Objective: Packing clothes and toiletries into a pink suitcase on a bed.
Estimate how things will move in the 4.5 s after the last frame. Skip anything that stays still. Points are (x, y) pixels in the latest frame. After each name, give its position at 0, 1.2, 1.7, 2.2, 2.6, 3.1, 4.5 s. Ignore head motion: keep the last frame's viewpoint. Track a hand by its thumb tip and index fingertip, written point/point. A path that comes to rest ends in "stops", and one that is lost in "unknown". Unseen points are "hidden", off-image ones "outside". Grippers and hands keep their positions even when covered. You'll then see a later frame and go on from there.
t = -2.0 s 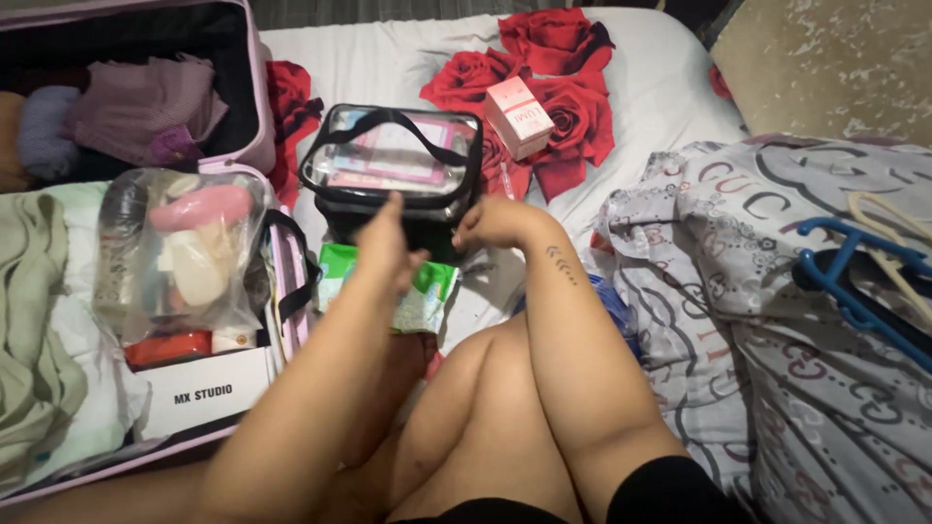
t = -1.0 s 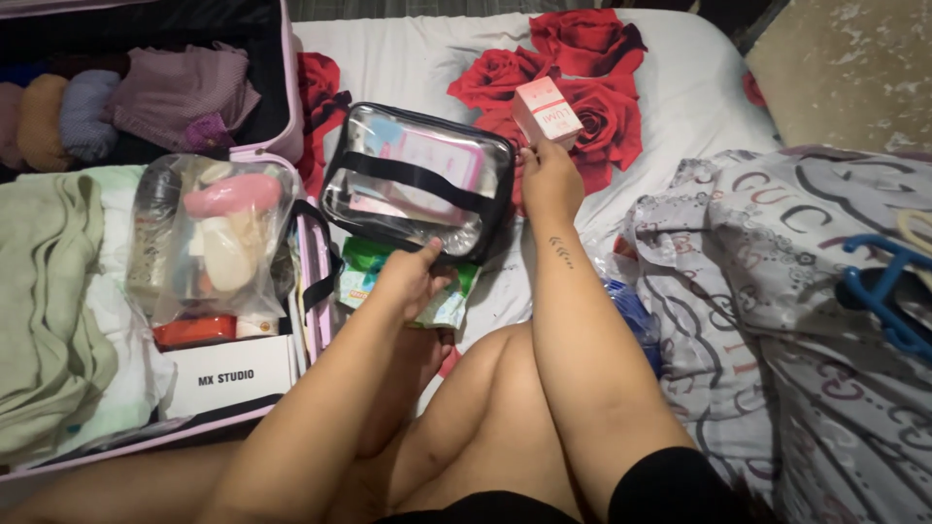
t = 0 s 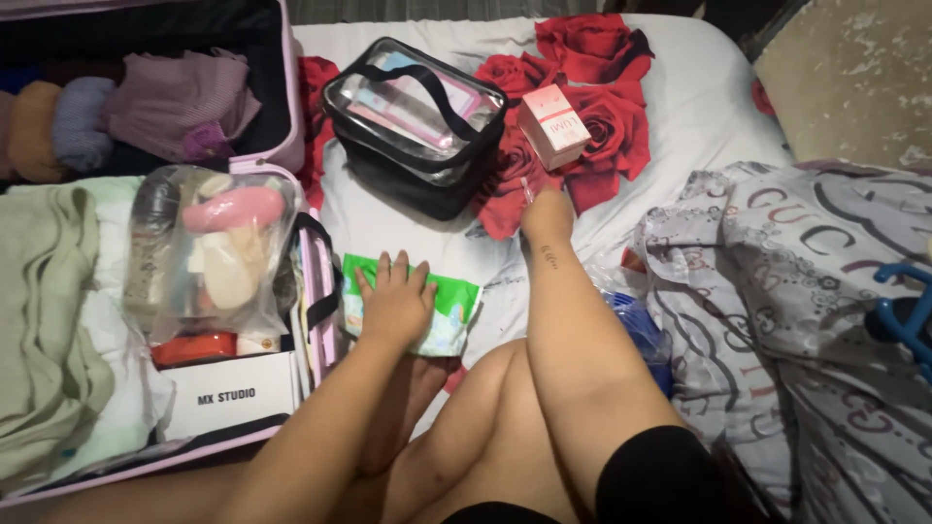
small pink box: (552, 125) (538, 114) (517, 173) (364, 276) (197, 393) (104, 445) (31, 523)
small clear vial: (529, 191) (361, 215) (297, 291) (101, 396) hidden hidden hidden
green wet wipes pack: (414, 307) (395, 307) stops
left hand: (431, 287)/(423, 264) (387, 236)/(394, 215) (320, 297)/(326, 270) (157, 381)/(165, 369) (183, 428)/(201, 406) (218, 424)/(229, 411) (178, 414)/(171, 384)
right hand: (530, 201)/(539, 195) (528, 154)/(551, 124) (520, 185)/(573, 142) (437, 244)/(418, 219) (323, 330)/(308, 275) (269, 371)/(257, 318) (200, 383)/(197, 362)

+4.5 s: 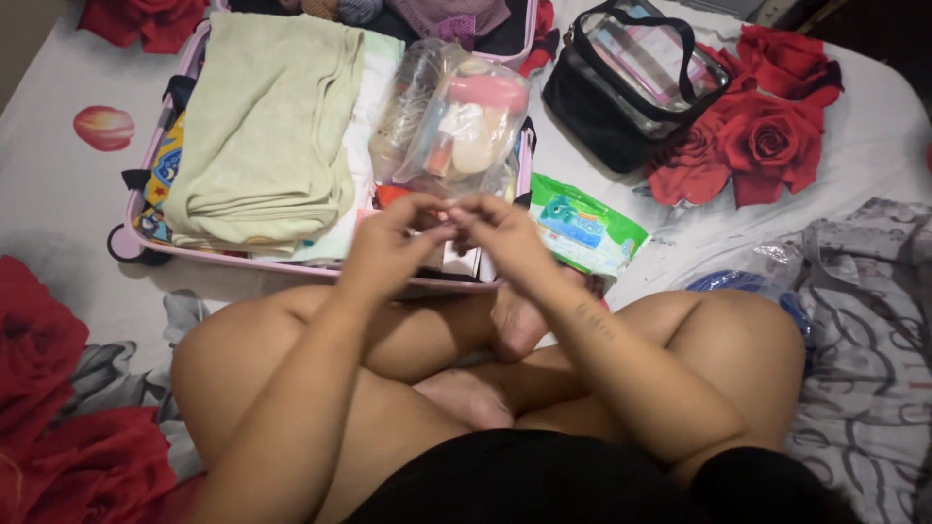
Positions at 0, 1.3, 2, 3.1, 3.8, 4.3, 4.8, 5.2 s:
small pink box: (449, 233) (408, 223) (493, 191) (480, 202) (480, 206) (480, 213) (477, 217) (467, 225)
blue coil in plastic bag: (750, 291) (750, 291) (750, 291) (750, 291) (750, 291) (750, 291) (739, 293) (827, 184)
left hand: (444, 230)/(440, 207) (403, 249)/(382, 201) (371, 208)/(382, 196) (470, 229)/(463, 206) (485, 230)/(492, 187) (517, 255)/(514, 199) (515, 280)/(510, 208) (448, 201)/(456, 178)
right hand: (460, 215)/(453, 201) (532, 212)/(534, 195) (508, 174)/(505, 164) (479, 217)/(500, 181) (586, 195)/(592, 158) (761, 306)/(772, 291) (749, 310)/(771, 269) (781, 170)/(864, 114)

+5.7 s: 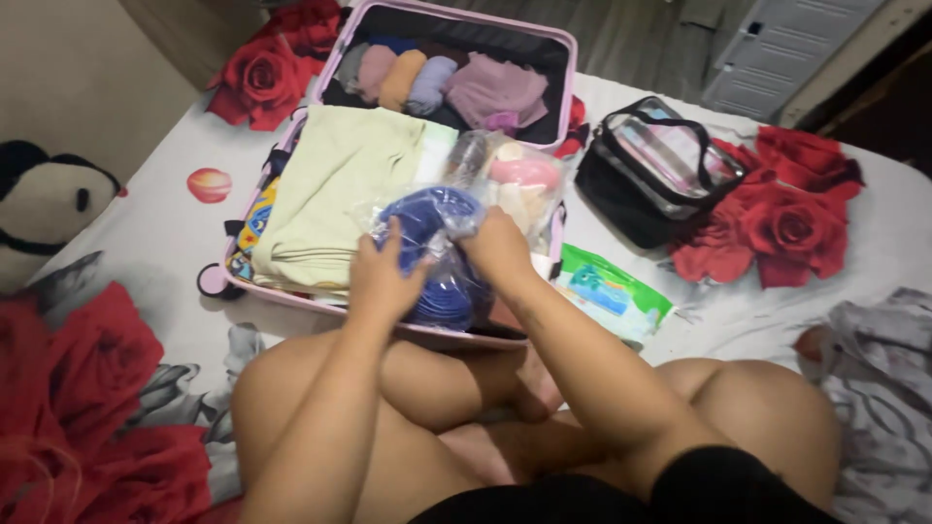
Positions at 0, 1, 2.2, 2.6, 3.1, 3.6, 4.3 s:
blue coil in plastic bag: (434, 256) (442, 267) (457, 259) (457, 259) (452, 266) (455, 260) (445, 255)
left hand: (435, 262)/(396, 221) (452, 212)/(449, 206) (494, 158)/(485, 155) (473, 132)/(473, 123) (456, 204)/(454, 177) (457, 202)/(455, 169) (518, 239)/(512, 202)
right hand: (456, 237)/(483, 224) (454, 220)/(462, 196) (503, 174)/(509, 156) (485, 188)/(484, 172) (469, 239)/(478, 203) (488, 241)/(501, 199) (564, 262)/(585, 228)

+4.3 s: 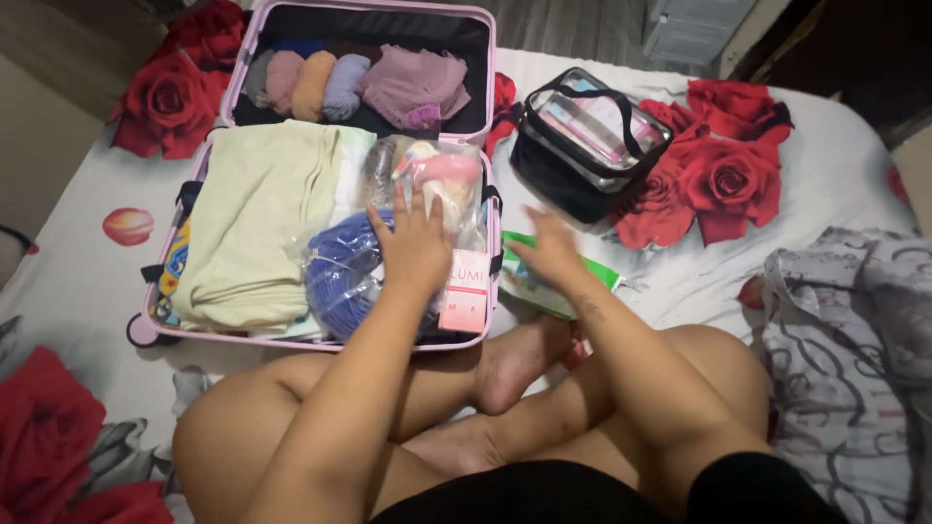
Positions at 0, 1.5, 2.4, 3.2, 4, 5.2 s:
black buckle strap: (495, 226) (495, 226) (564, 246) (515, 197) (421, 217) (423, 211)
black buckle strap: (170, 233) (170, 233) (199, 259) (169, 231) (206, 219) (218, 243)
left hand: (452, 234)/(441, 197) (215, 246)/(165, 243) (194, 290)/(184, 297) (79, 254)/(102, 243) (220, 225)/(204, 210) (202, 248)/(215, 271)
right hand: (507, 248)/(525, 209) (513, 168)/(520, 147) (569, 211)/(575, 214) (517, 214)/(522, 184) (351, 249)/(344, 232) (370, 247)/(362, 218)

